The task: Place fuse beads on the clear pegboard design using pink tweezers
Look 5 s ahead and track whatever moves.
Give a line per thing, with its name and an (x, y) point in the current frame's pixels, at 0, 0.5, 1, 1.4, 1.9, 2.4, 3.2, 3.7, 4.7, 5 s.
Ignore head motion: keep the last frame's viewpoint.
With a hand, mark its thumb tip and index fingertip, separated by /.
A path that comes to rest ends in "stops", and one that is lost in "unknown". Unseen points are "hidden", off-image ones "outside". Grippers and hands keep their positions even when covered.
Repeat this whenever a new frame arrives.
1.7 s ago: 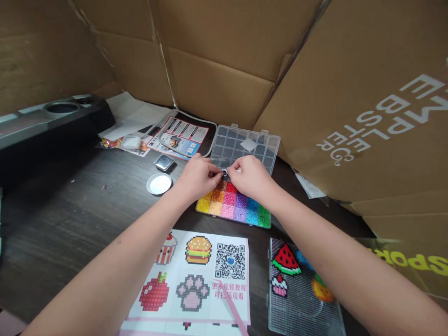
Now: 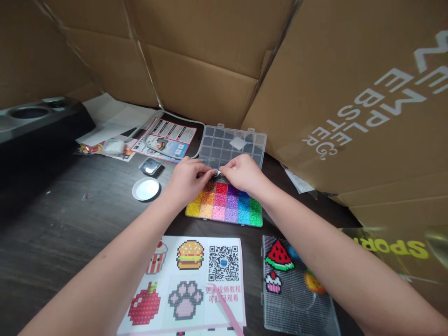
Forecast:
left hand: (212, 171)/(212, 176) (208, 179)/(212, 181) (212, 180)/(211, 186) (213, 173)/(214, 176) (213, 170)/(216, 171) (207, 175)/(210, 178) (210, 180)/(206, 191) (212, 180)/(210, 187) (208, 175)/(209, 181) (209, 178)/(212, 183)
right hand: (215, 169)/(223, 174) (225, 171)/(228, 181) (225, 171)/(227, 180) (221, 171)/(227, 178) (218, 168)/(223, 177) (218, 169)/(226, 177) (211, 172)/(221, 179) (214, 170)/(223, 178) (219, 166)/(223, 173) (221, 167)/(228, 176)

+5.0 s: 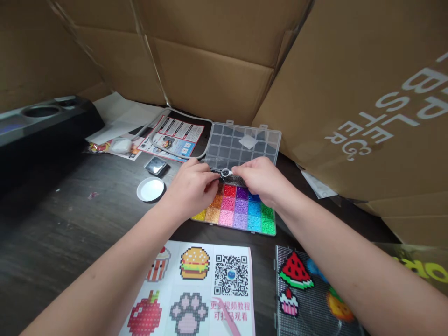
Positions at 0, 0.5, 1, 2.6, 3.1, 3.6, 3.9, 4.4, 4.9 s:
small white plastic scoop: (226, 173) (225, 174) (225, 172) (230, 182) (207, 192) stops
pink tweezers: (228, 319) (228, 319) (228, 319) (228, 319) (233, 320) (258, 272) (241, 192) (234, 189) (234, 191)
left hand: (217, 179)/(219, 184) (212, 188)/(217, 190) (212, 188)/(215, 194) (236, 185)/(229, 193) (209, 191)/(201, 201) (204, 192)/(195, 204) (204, 193)/(196, 203) (204, 192)/(194, 204) (202, 193)/(191, 205)
right hand: (230, 167)/(237, 177) (231, 170)/(240, 179) (231, 170)/(245, 178) (232, 190)/(231, 207) (236, 335)/outside (247, 275)/(245, 288) (234, 196)/(226, 195) (227, 191)/(216, 190) (228, 191)/(219, 195)

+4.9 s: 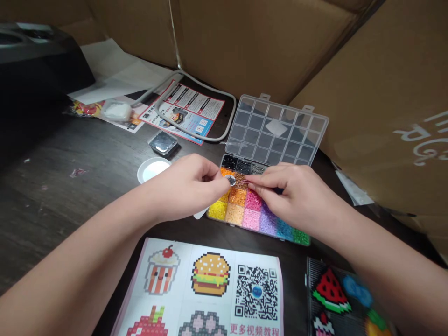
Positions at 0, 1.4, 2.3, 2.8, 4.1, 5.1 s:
pink tweezers: (252, 185) (251, 186) (249, 187) (260, 189) stops
left hand: (225, 185)/(210, 200) (226, 190)/(209, 200) (227, 196)/(215, 205) (230, 196)/(213, 204) (227, 196)/(215, 205) (224, 198)/(212, 205)
right hand: (254, 185)/(239, 188) (257, 187)/(244, 192) (252, 187)/(245, 203) (267, 190)/(258, 202) (265, 191)/(253, 197) (267, 191)/(254, 198)

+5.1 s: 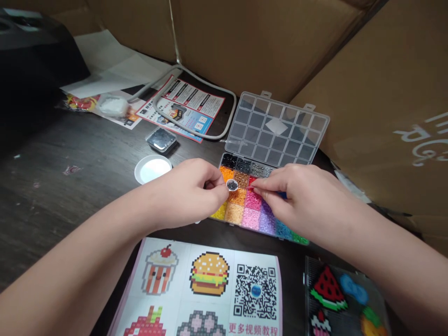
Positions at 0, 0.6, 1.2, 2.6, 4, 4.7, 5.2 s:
pink tweezers: (261, 190) (269, 193) (270, 183) (291, 203) (285, 203) (315, 209) (293, 215)
right hand: (267, 191)/(253, 197) (273, 190)/(262, 195) (273, 185)/(263, 194) (289, 206)/(277, 210) (286, 206)/(273, 207) (297, 204)/(282, 204) (291, 216)/(276, 221)

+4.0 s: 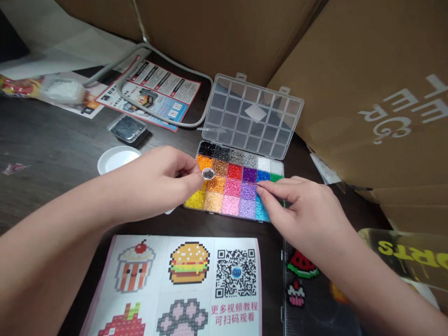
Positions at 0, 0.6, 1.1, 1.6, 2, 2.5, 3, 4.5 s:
small white plastic scoop: (207, 175) (207, 174) (207, 174) (206, 174) (197, 162) (201, 165) (245, 217) (273, 315)
pink tweezers: (262, 188) (289, 191) (269, 199) (270, 197) (258, 171) (271, 175) hidden outside
right hand: (263, 191)/(252, 193) (272, 187)/(260, 189) (268, 200)/(254, 206) (271, 198)/(259, 209) (255, 173)/(242, 179) (261, 176)/(248, 172) unknown

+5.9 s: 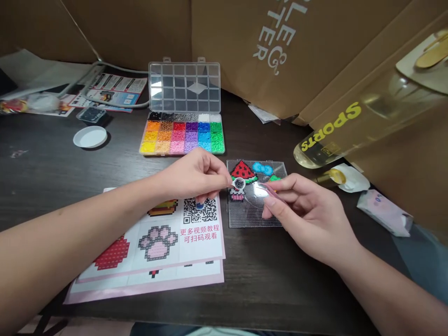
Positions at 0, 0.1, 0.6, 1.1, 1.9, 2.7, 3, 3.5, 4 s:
small white plastic scoop: (237, 184) (238, 188) (235, 188) (234, 193) (234, 195) (238, 195) (238, 196) (229, 197) (238, 189)
pink tweezers: (279, 193) (273, 196) (260, 194) (264, 192) (262, 202) (287, 215) (276, 245) (160, 259) (167, 262)
left hand: (229, 189)/(229, 193) (231, 191)/(230, 195) (231, 191)/(229, 198) (233, 192)/(223, 201) (229, 196)/(221, 200) (231, 196)/(229, 203) (233, 195)/(226, 203) (230, 192)/(214, 202) (230, 196)/(223, 200)
right hand: (261, 198)/(265, 195) (257, 198)/(262, 199) (252, 201)/(253, 199) (254, 199)/(260, 193) (256, 214)/(260, 206) (275, 216)/(278, 218) (260, 246)/(262, 244) (155, 260)/(145, 268) (166, 275)/(159, 278)

